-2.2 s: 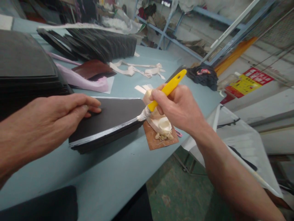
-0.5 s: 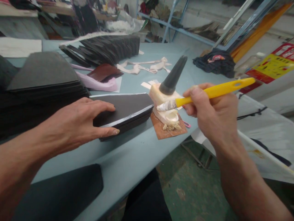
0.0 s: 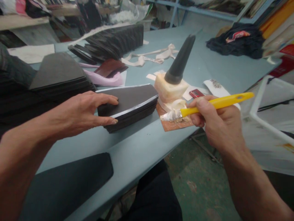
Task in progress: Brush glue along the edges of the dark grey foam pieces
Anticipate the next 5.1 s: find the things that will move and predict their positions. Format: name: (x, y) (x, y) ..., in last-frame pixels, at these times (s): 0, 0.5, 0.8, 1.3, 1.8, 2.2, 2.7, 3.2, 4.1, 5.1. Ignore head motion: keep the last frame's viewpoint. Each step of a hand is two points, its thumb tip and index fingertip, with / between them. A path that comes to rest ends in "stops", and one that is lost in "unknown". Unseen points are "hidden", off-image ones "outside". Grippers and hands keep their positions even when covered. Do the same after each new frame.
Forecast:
yellow-handled glue brush: (207, 106) (202, 115) (218, 122) (219, 130) (101, 219) hidden hidden outside (100, 170) (103, 169)
dark grey foam piece: (125, 100) (124, 96) (121, 93) (57, 142) outside hidden hidden outside (59, 189) (62, 190)
left hand: (115, 120)/(118, 106) (109, 112)/(115, 102) (110, 103)/(111, 104) (31, 172)/(23, 168) outside unknown
right hand: (193, 97)/(188, 109) (196, 106)/(187, 114) (215, 112)/(201, 117) (170, 140)/(178, 150) outside unknown

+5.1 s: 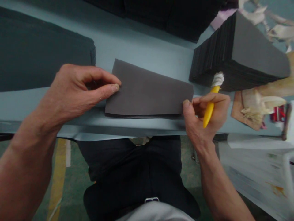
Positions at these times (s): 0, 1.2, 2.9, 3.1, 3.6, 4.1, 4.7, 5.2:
yellow-handled glue brush: (213, 98) (210, 99) (204, 96) (204, 95) (205, 95) (203, 99) (203, 93) (161, 90)
dark grey foam piece: (148, 91) (148, 94) (146, 95) (146, 96) (147, 96) (146, 97) (154, 96) (140, 96)
left hand: (117, 90)/(116, 84) (120, 88)/(120, 89) (123, 93)/(120, 88) (124, 93)/(120, 90) (121, 95)/(122, 93) (117, 96)/(121, 91) (131, 94)/(138, 76) (146, 99)/(147, 80)
right hand: (185, 101)/(199, 103) (182, 103)/(196, 105) (180, 107)/(184, 105) (179, 108)/(183, 107) (178, 108)/(183, 108) (177, 107)/(183, 107) (178, 101)/(177, 102) (155, 100)/(145, 93)

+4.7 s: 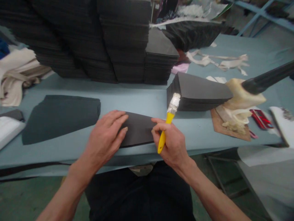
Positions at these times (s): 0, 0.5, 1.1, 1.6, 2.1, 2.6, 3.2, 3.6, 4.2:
yellow-handled glue brush: (168, 123) (147, 122) (153, 124) (152, 125) (153, 124) (128, 128) (104, 120) (110, 121) (160, 115)
dark grey foam piece: (139, 129) (132, 129) stops
dark blue-grey fabric piece: (61, 118) (61, 118) (61, 118) (61, 118) (63, 119) (80, 134) (74, 141) (95, 137) (121, 129)
left hand: (124, 130)/(128, 117) (138, 130)/(137, 116) (140, 134)/(131, 116) (88, 122)/(78, 114) (71, 122)/(73, 122) (95, 141)/(95, 136) (74, 172)/(95, 164) (61, 145)/(81, 135) (97, 135)/(92, 134)
right hand: (155, 130)/(152, 132) (144, 130)/(136, 126) (143, 132)/(143, 129) (142, 131)/(142, 128) (143, 131)/(142, 128) (105, 140)/(115, 133) (91, 127)/(91, 129) (93, 128)/(97, 128) (147, 121)/(151, 120)

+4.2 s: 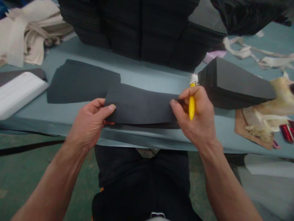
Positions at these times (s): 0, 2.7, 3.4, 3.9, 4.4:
yellow-handled glue brush: (192, 97) (210, 120) (208, 120) (208, 122) (212, 132)
dark blue-grey fabric piece: (142, 106) (156, 110) (156, 111) (156, 111) (161, 108)
left hand: (119, 107)/(112, 105) (131, 110)/(120, 112) (133, 110)/(123, 114) (131, 107)/(122, 113) (133, 110)/(122, 103)
right hand: (173, 103)/(180, 101) (178, 128)/(191, 126) (176, 128)/(190, 126) (176, 130)/(189, 128) (187, 134)/(197, 135)

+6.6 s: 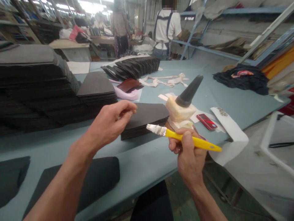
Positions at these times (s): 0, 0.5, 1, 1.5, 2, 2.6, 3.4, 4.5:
yellow-handled glue brush: (183, 138) (163, 119) (140, 116) (147, 113) (161, 104) (178, 96) (150, 87) (139, 88)
left hand: (133, 113)/(137, 112) (134, 111)/(141, 112) (132, 111)/(141, 112) (134, 111)/(141, 112) (132, 109)/(141, 111) (135, 107)/(140, 110) (141, 114)/(145, 118) (144, 119)/(145, 120)
right hand: (186, 131)/(176, 136) (160, 105)/(158, 117) (131, 105)/(136, 118) (137, 106)/(141, 116) (154, 99)/(157, 110) (173, 93)/(181, 101) (146, 76)/(148, 94) (133, 84)/(138, 96)

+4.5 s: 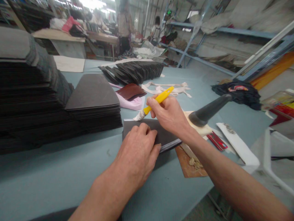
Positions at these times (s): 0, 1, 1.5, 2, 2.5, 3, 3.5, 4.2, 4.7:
yellow-handled glue brush: (154, 104) (187, 106) (201, 99) (157, 103) (185, 106) (228, 113) (251, 169) (277, 208) hidden
dark grey foam piece: (154, 133) (154, 133) (154, 133) (154, 133) (154, 133) (154, 133) (154, 133) (151, 128) (151, 122)
left hand: (157, 143)/(156, 142) (161, 140)/(157, 133) (158, 140)/(156, 132) (155, 142)/(157, 134) (158, 143)/(156, 133) (160, 154)/(153, 131) (160, 155)/(154, 135) (150, 143)/(151, 141) (134, 149)/(140, 149)
right hand: (147, 97)/(152, 113) (179, 103)/(186, 117) (191, 96)/(196, 109) (149, 97)/(155, 113) (178, 102)/(185, 118) (217, 105)/(217, 122) (258, 159)/(232, 161) outside/(257, 198) outside

